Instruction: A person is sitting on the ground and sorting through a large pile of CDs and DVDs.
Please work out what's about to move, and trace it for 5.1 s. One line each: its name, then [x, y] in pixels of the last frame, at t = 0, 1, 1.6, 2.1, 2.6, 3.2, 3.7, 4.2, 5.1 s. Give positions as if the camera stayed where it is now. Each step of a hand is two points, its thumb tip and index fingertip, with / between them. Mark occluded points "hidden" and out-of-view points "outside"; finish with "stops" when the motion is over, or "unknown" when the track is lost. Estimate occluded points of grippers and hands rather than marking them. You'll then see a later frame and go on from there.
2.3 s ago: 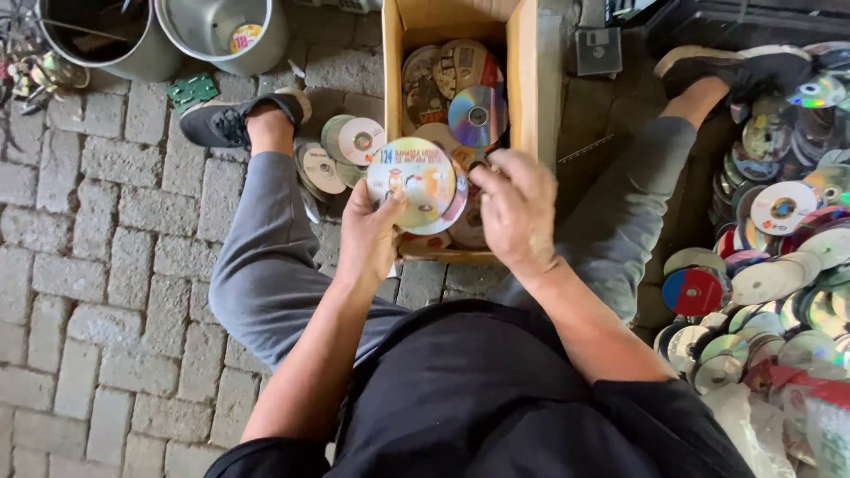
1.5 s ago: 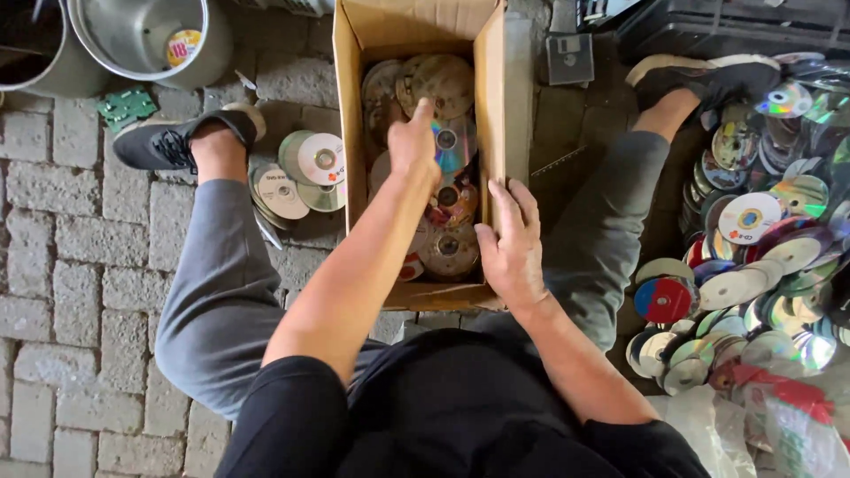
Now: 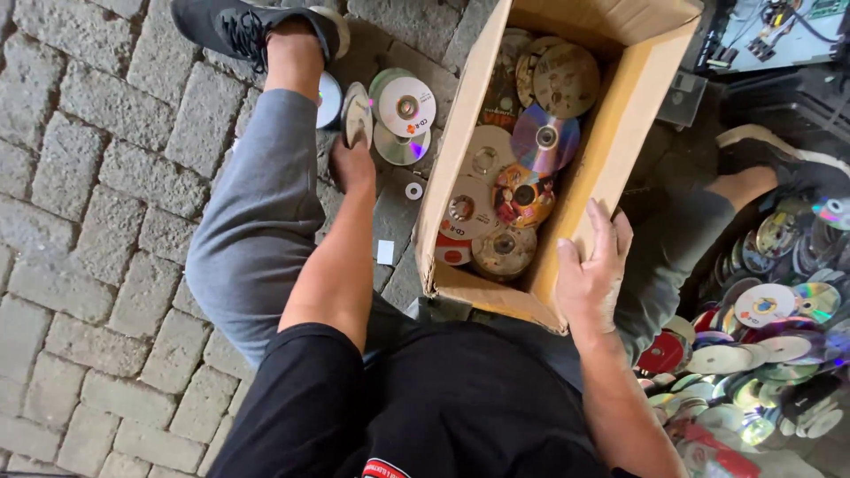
white DVD-RW disc with blue logo: [357, 117] [507, 258] [525, 244] [534, 235] [543, 232] [483, 196] [459, 234] stops
stack of shiny discs with a blue-labelled disc: [352, 113] [509, 232] [517, 225] [503, 220] [456, 199] [427, 167] [432, 170] [438, 173] [476, 182]
left hand: [359, 130]/[353, 130] [502, 271]/[496, 253] [479, 230]/[497, 213] [488, 238]/[494, 219] [432, 222]/[435, 193] [402, 205]/[394, 172] [408, 206]/[407, 175] [414, 212]/[414, 179] [446, 218]/[455, 191]
right hand: [565, 242]/[590, 203] [526, 266]/[544, 245] [545, 254]/[569, 228] [547, 242]/[555, 238] [553, 247]/[566, 237] [504, 185]/[502, 177] [505, 199]/[490, 193] [485, 226]/[482, 242] [512, 207]/[521, 195]

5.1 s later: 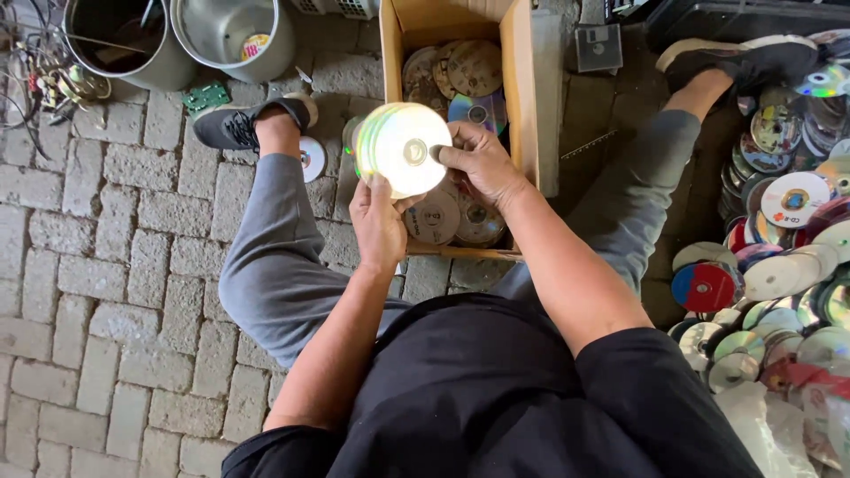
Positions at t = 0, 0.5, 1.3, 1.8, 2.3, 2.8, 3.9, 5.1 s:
stack of shiny discs with a blue-labelled disc: [406, 150] [423, 164] [431, 144] [436, 154] stops
white CD-R disc with orange logo: [371, 138] [371, 138] [371, 138] [371, 138] [371, 138] [361, 125] [372, 152] [330, 159]
stack of silver and white recordable discs: [368, 164] [368, 164] [368, 164] [368, 164] [368, 164] [363, 145] [372, 153] [336, 162]
left hand: [378, 175]/[384, 156] [376, 154]/[389, 144] [360, 158]/[346, 128] [360, 199]/[355, 186] [376, 199]/[372, 192] [374, 151]/[345, 131] [391, 186]/[365, 142] [315, 158]/[328, 172]
right hand: [428, 151]/[433, 141] [436, 149]/[436, 138] [448, 143]/[452, 115] [457, 150]/[459, 124] [452, 177]/[434, 149] [438, 170]/[424, 146] [427, 174]/[421, 130] [434, 182]/[424, 134]

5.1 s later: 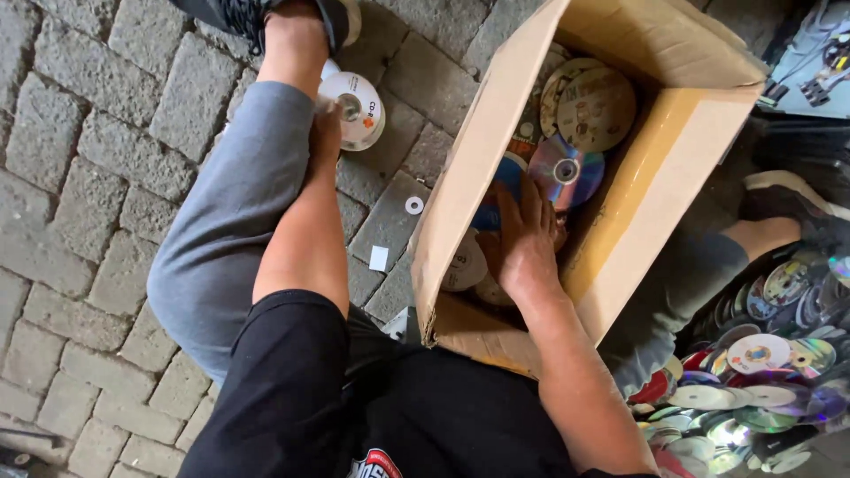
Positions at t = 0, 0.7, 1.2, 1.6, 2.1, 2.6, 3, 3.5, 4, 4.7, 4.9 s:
white CD-R disc with orange logo: [349, 108] [359, 114] [356, 112] [502, 274] [521, 268] [518, 265] [503, 258] [500, 260] [508, 249] [517, 257] [572, 248]
stack of silver and white recordable discs: [357, 121] [361, 97] [361, 96] [545, 306] [555, 294] [550, 287] [527, 269] [532, 263] [521, 264] [506, 265] [478, 260]
left hand: [327, 83]/[336, 106] [351, 92]/[334, 97] [339, 110]/[313, 107] [495, 280]/[471, 265] [497, 270]/[551, 286] [502, 280]/[537, 274] [470, 253]/[511, 250] [485, 264]/[502, 225] [481, 258]/[491, 223] [459, 250]/[477, 211] [443, 260]/[447, 198]
right hand: [478, 241]/[498, 185] [477, 238]/[494, 188] [495, 237]/[511, 192] [572, 305]/[614, 259] [564, 283]/[601, 251] [556, 268]/[575, 256] [513, 289]/[567, 266] [512, 298]/[567, 261] [538, 280]/[560, 259] [559, 288]/[571, 281] [621, 294]/[634, 285]

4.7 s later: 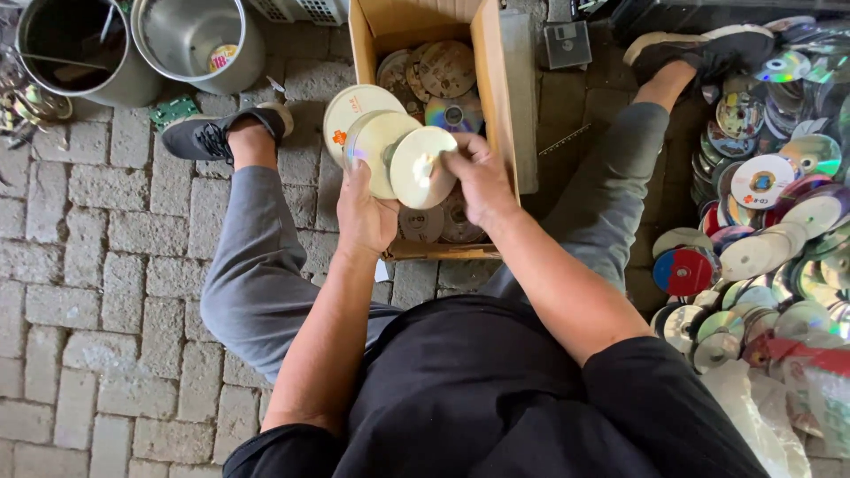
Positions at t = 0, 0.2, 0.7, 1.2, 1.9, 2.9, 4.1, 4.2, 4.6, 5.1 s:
white CD-R disc with orange logo: [425, 167] [451, 135] [459, 219] stops
stack of silver and white recordable discs: [376, 141] [355, 145] [351, 142] [352, 139] [353, 145] [361, 147] stops
plain silver-grey disc: [390, 154] [378, 154] [384, 158] [398, 167] [457, 96] [455, 179] [455, 179] [455, 179] [441, 180] hidden
yellow picture-printed disc: hidden hidden [452, 165] [452, 165] [452, 165] hidden hidden hidden hidden [442, 147]
left hand: [357, 161]/[361, 136] [342, 165]/[342, 141] [344, 166]/[336, 144] [360, 168]/[349, 144] [336, 169]/[335, 147] [328, 169]/[347, 140] [324, 165]/[358, 150] [326, 165]/[359, 151] [328, 166]/[362, 150] [328, 165]/[356, 145]
right hand: [439, 152]/[443, 143] [469, 124]/[471, 112] [429, 191]/[442, 199] [414, 135]/[409, 141] [482, 73]/[474, 66] [427, 136]/[438, 145] [459, 138]/[462, 143] [457, 141]/[458, 135] [453, 157]/[453, 147] [455, 140]/[450, 126]

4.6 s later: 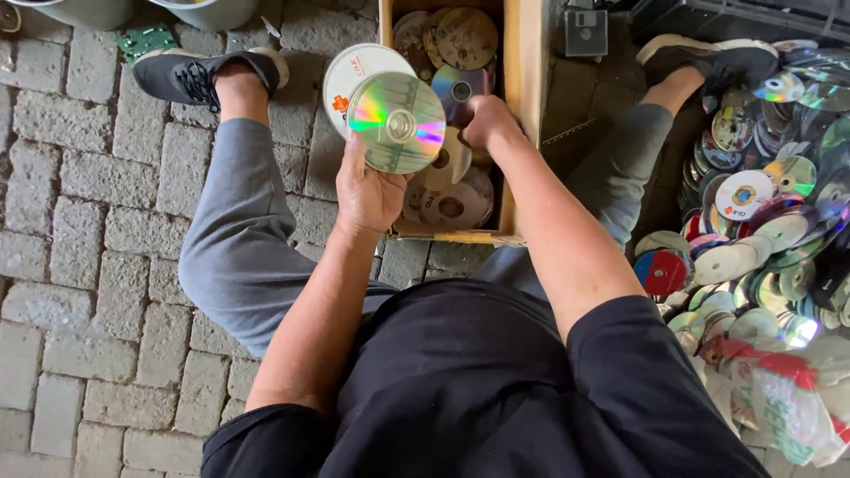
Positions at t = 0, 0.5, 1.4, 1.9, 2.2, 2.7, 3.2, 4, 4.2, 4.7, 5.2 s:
stack of silver and white recordable discs: [388, 113] [385, 112] [403, 122] [402, 118] [399, 117] [400, 122] [404, 119] [438, 145] [438, 148] [436, 145] [433, 142]
yellow picture-printed disc: hidden [468, 124] [481, 189] [481, 195] [478, 195] [470, 195] [468, 172] [319, 46] [261, 16] outside outside
left hand: [349, 128]/[387, 115] [349, 127]/[379, 108] [397, 142]/[388, 126] [386, 135]/[382, 119] [383, 135]/[382, 121] [386, 135]/[383, 118] [391, 134]/[389, 120] [427, 141]/[430, 129] [432, 144]/[443, 130] [446, 174]/[463, 172] [429, 143]/[435, 129]
right hand: [468, 135]/[468, 125] [481, 118]/[478, 102] [526, 169]/[528, 148] [532, 174]/[535, 151] [530, 175]/[535, 152] [521, 173]/[525, 151] [513, 181]/[512, 192] [324, 18]/[324, 22] outside outside outside

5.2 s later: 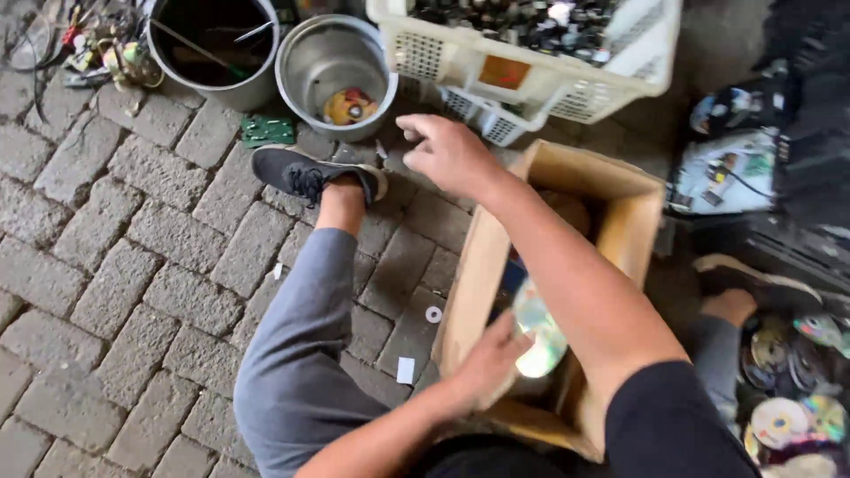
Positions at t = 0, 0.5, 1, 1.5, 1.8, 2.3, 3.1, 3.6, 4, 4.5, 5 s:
stack of silver and white recordable discs: [537, 332] [534, 311] [548, 320] [532, 310] [523, 310] [543, 316] [521, 303] [503, 296] [500, 298] [516, 299] [524, 306]
white CD-R disc with orange logo: hidden hidden hidden hidden hidden [561, 363] [545, 353] [579, 354] [570, 345] [554, 364] [554, 364]
white disc with green sticker: hidden hidden [544, 322] [559, 334] [617, 342] [593, 362] [590, 354] [611, 339] [563, 316] [559, 287] [582, 341]
left hand: [534, 335]/[538, 316] [531, 331]/[524, 302] [530, 330]/[530, 311] [525, 332]/[515, 314] [500, 326]/[504, 299] [513, 334]/[524, 311] [512, 332]/[504, 311] [497, 333]/[482, 295] [481, 335]/[469, 293] [492, 331]/[483, 298] [506, 329]/[494, 295]
right hand: [409, 159]/[398, 122] [584, 327]/[602, 304] [569, 324]/[580, 316] [574, 345]/[589, 337] [620, 362]/[640, 356] [596, 373]/[607, 399] [619, 381]/[615, 368] [621, 343]/[634, 330] [584, 320]/[559, 318] [582, 273]/[557, 274] [594, 287]/[578, 279]

